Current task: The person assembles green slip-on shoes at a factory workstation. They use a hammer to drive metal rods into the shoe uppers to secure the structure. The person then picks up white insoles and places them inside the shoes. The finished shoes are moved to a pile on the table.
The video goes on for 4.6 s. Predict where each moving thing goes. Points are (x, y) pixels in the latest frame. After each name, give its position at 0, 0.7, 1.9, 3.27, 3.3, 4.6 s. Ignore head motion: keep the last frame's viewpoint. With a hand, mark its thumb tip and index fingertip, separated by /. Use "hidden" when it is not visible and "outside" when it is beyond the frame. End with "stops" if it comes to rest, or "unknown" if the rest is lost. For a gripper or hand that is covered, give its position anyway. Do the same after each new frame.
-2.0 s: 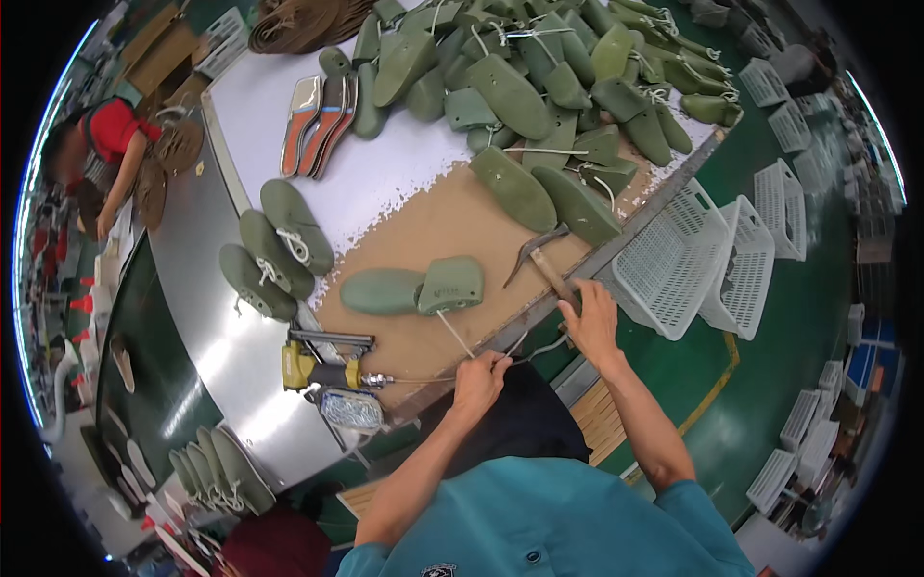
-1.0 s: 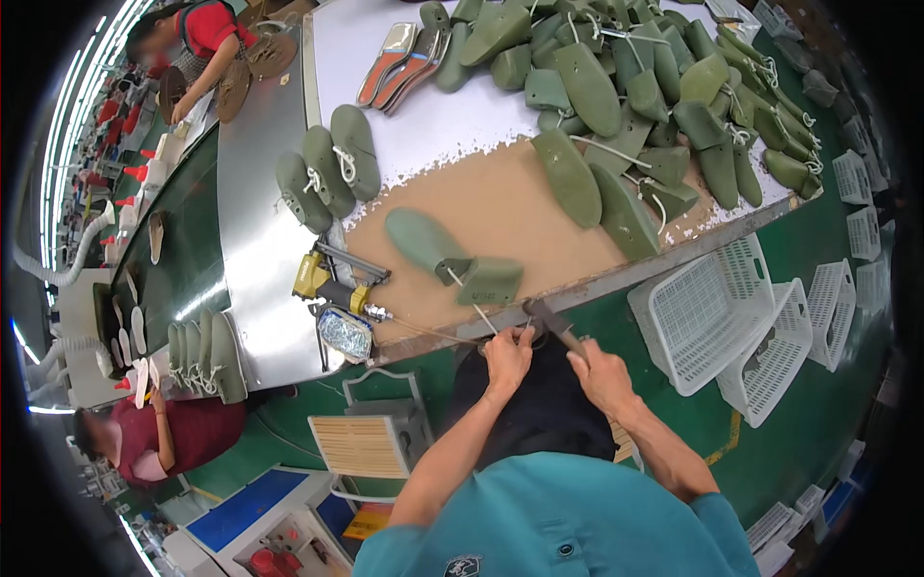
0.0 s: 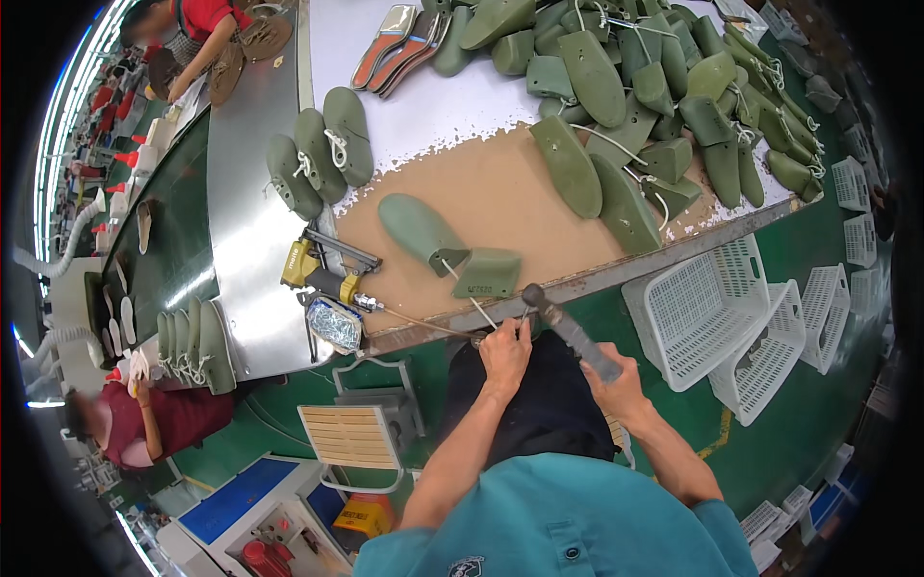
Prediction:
wooden-handled hammer: (580, 343) (572, 333) (562, 327) (537, 225) stops
bluish-green shoe last: (445, 252) (447, 251) (446, 252) (403, 223) stops
thin metal rod: (523, 320) (523, 318) (513, 323) (443, 231) (443, 226) hidden
left hand: (526, 321)/(517, 329) (528, 319)/(520, 326) (523, 318)/(517, 329) (444, 252)/(441, 224) (442, 255)/(439, 226) (435, 257)/(436, 224)
right hand: (580, 361)/(592, 350) (578, 356)/(594, 349) (575, 350)/(587, 344) (449, 242)/(456, 238) (447, 238)/(455, 234) (441, 250)/(437, 244)

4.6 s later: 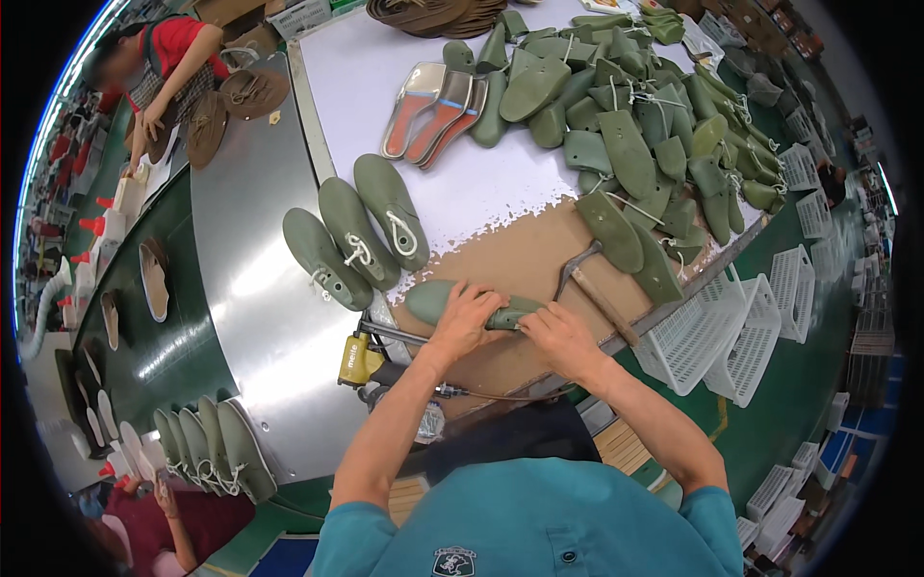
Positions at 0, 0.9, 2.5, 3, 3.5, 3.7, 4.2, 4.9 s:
wooden-handled hammer: (593, 294) (593, 294) (568, 322) (599, 313) (611, 317) (605, 322) stops
bluish-green shoe last: (475, 307) (469, 306) (476, 310) (479, 308) (459, 232) (426, 221) (380, 202) (380, 202)
green shoe last with cord: (534, 88) (534, 88) (534, 88) (534, 88) (534, 88) (534, 88) (534, 88) (558, 191)
left hand: (505, 334)/(504, 304) (508, 331)/(508, 300) (507, 319)/(504, 288) (507, 324)/(508, 294) (462, 258)/(488, 237) (407, 246)/(439, 227) (506, 144)/(503, 105) (574, 183)/(552, 148)
right hand: (529, 332)/(528, 328) (526, 321)/(526, 310) (592, 344)/(599, 317) (596, 339)/(601, 314) (619, 347)/(624, 328) (617, 348)/(623, 330) (613, 350)/(620, 331) (609, 350)/(618, 331)

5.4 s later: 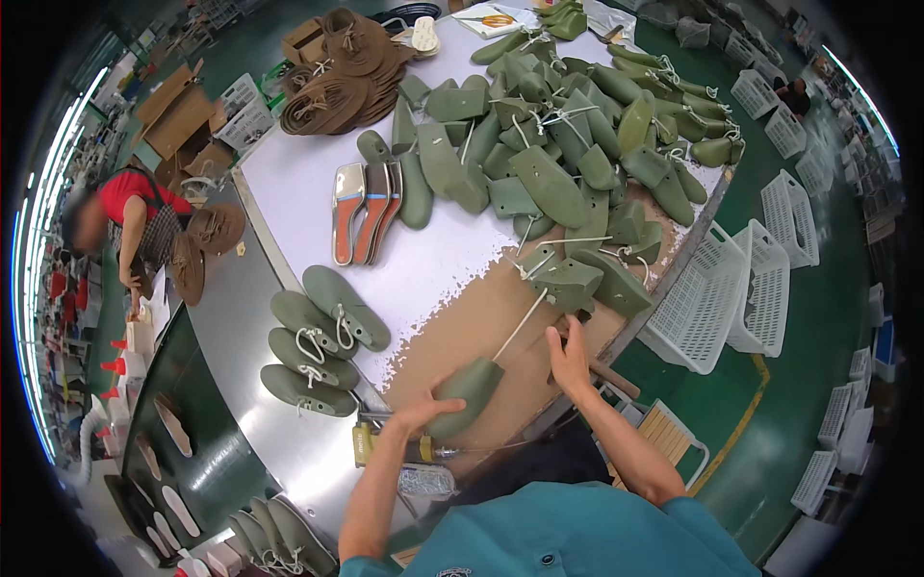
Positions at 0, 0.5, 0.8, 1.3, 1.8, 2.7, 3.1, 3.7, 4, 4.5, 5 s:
wooden-handled hammer: (592, 366) (592, 366) (592, 366) (592, 366) (592, 366) (592, 366) (592, 366) (592, 366) (592, 366) (592, 366) (605, 345)
green shoe last with cord: (468, 395) (453, 378) (447, 388) (458, 385) stops
thin metal rod: hidden hidden (524, 314) (511, 320) (533, 353) (484, 370) (551, 321) hidden hidden hidden hidden
left hand: (464, 404)/(459, 372) (497, 382)/(493, 357) (485, 379)/(481, 369) (529, 382)/(510, 336) (498, 385)/(485, 359) stops
right hand: (551, 331)/(567, 313) (534, 292)/(548, 274) (539, 334)/(550, 320) (526, 328)/(513, 337) (533, 368)/(532, 361) (491, 375)/(501, 374) (534, 338)/(530, 336) (525, 380)/(527, 377) (518, 376)/(515, 371) (534, 365)/(527, 336) (597, 382)/(605, 353)

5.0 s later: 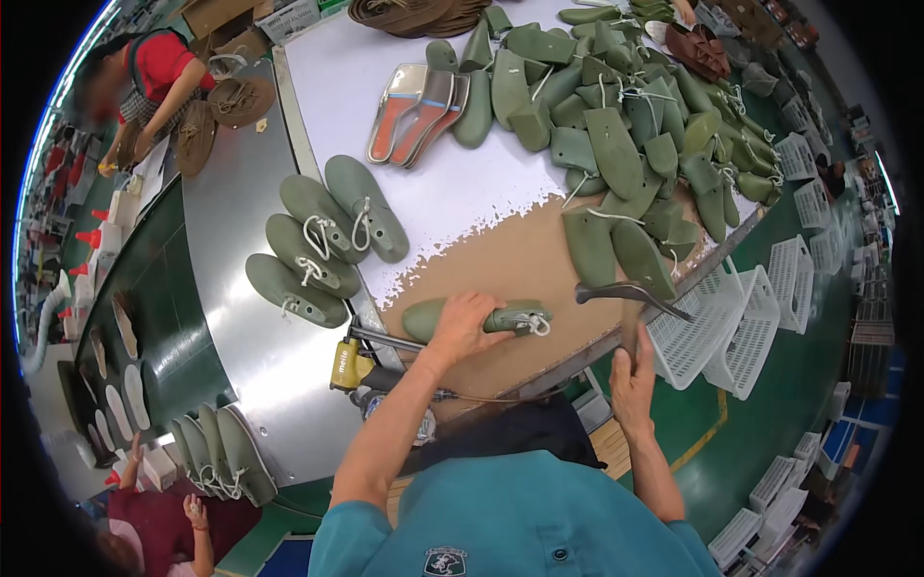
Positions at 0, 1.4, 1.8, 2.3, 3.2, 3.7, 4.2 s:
wooden-handled hammer: (631, 320) (564, 352) (594, 343) (574, 309) stops
green shoe last with cord: (475, 319) (467, 319) (455, 284) (378, 256) stops
green shoe last with cord: (589, 248) (589, 248) (589, 248) (589, 248) (441, 312) (444, 306) (461, 300)
left hand: (508, 334)/(501, 307) (494, 342)/(496, 311) (476, 308)/(482, 276) (385, 280)/(387, 243) (484, 327)/(488, 284) (473, 331)/(477, 293) (528, 298)/(519, 272)
right hand: (614, 355)/(628, 328) (556, 378)/(562, 358) (596, 361)/(602, 345) (605, 279)/(613, 255) (480, 331)/(499, 335) (508, 275)/(506, 278) (587, 283)/(560, 289)

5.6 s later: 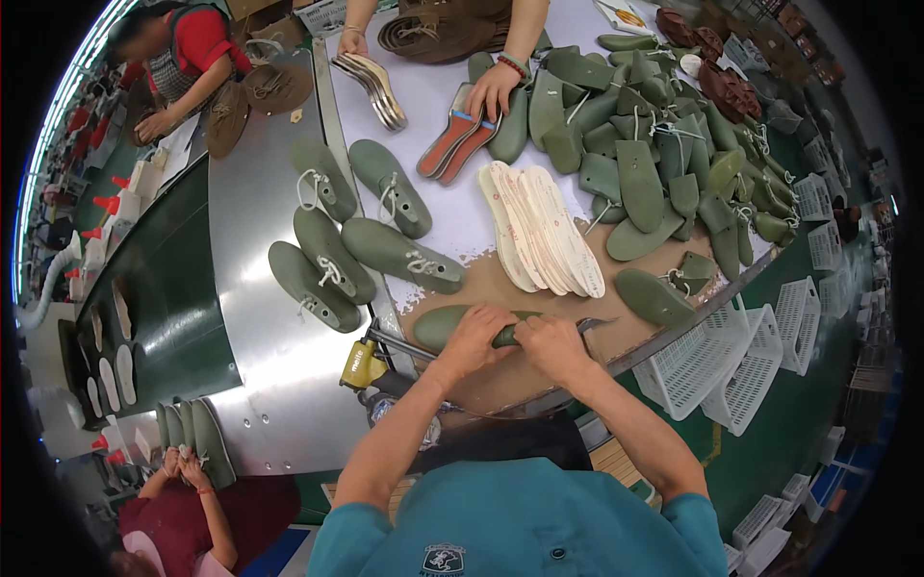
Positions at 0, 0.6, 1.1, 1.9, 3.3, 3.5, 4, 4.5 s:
wooden-handled hammer: (589, 332) (611, 354) (683, 353) (589, 357) (610, 358) stops
green shoe last with cord: (481, 329) (487, 328) (485, 328) (483, 328) (405, 266) stops
green shoe last with cord: (657, 296) (657, 296) (657, 296) (657, 296) (627, 305) (626, 304) (655, 268) (552, 353)
thin metal rod: hidden hidden hidden hidden (651, 282) (651, 285) (729, 365) (622, 457)
left hand: (511, 349)/(513, 321) (514, 344)/(513, 315) (514, 346)/(512, 317) (507, 348)/(508, 317) (462, 342)/(466, 314) (476, 367)/(480, 347) (591, 394)/(591, 340) (580, 399)/(523, 332)
right hand: (524, 345)/(523, 335) (618, 368)/(626, 346) (652, 367)/(635, 368) (581, 369)/(590, 360) (660, 293)/(663, 284) (661, 291)/(663, 286) (751, 318)/(734, 320) (658, 416)/(627, 404)

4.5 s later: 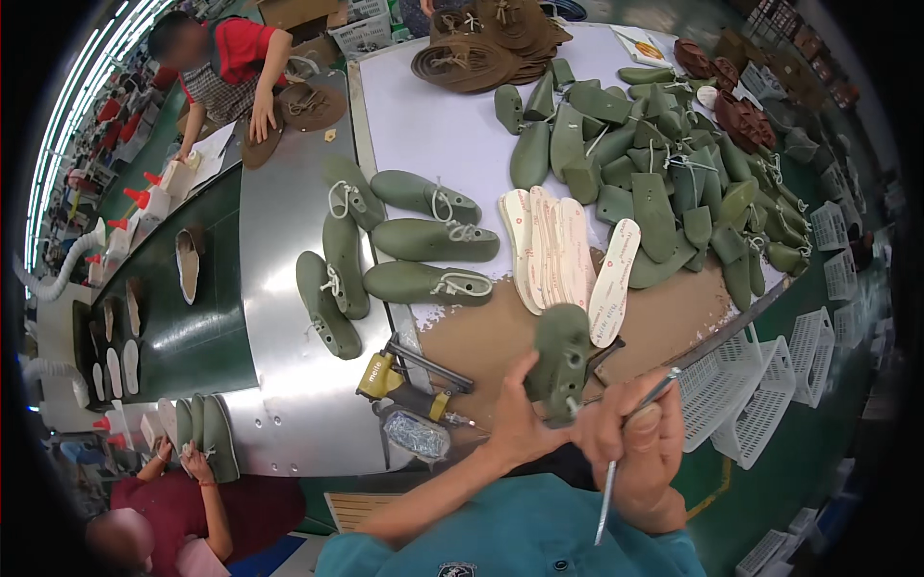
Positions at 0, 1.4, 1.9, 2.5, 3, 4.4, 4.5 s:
green shoe last with cord: (559, 364) (540, 358) (516, 354) stops
thin metal rod: (618, 454) (683, 432) (629, 319) hidden hidden hidden hidden
left hand: (586, 415)/(534, 349) (559, 382)/(572, 347) (537, 374)/(541, 348) stops
right hand: (651, 415)/(624, 406) (730, 370)/(708, 373) (624, 321)/(615, 326) (606, 313)/(592, 338) (556, 372)/(555, 380) (597, 335)/(594, 345) (589, 338)/(590, 346)

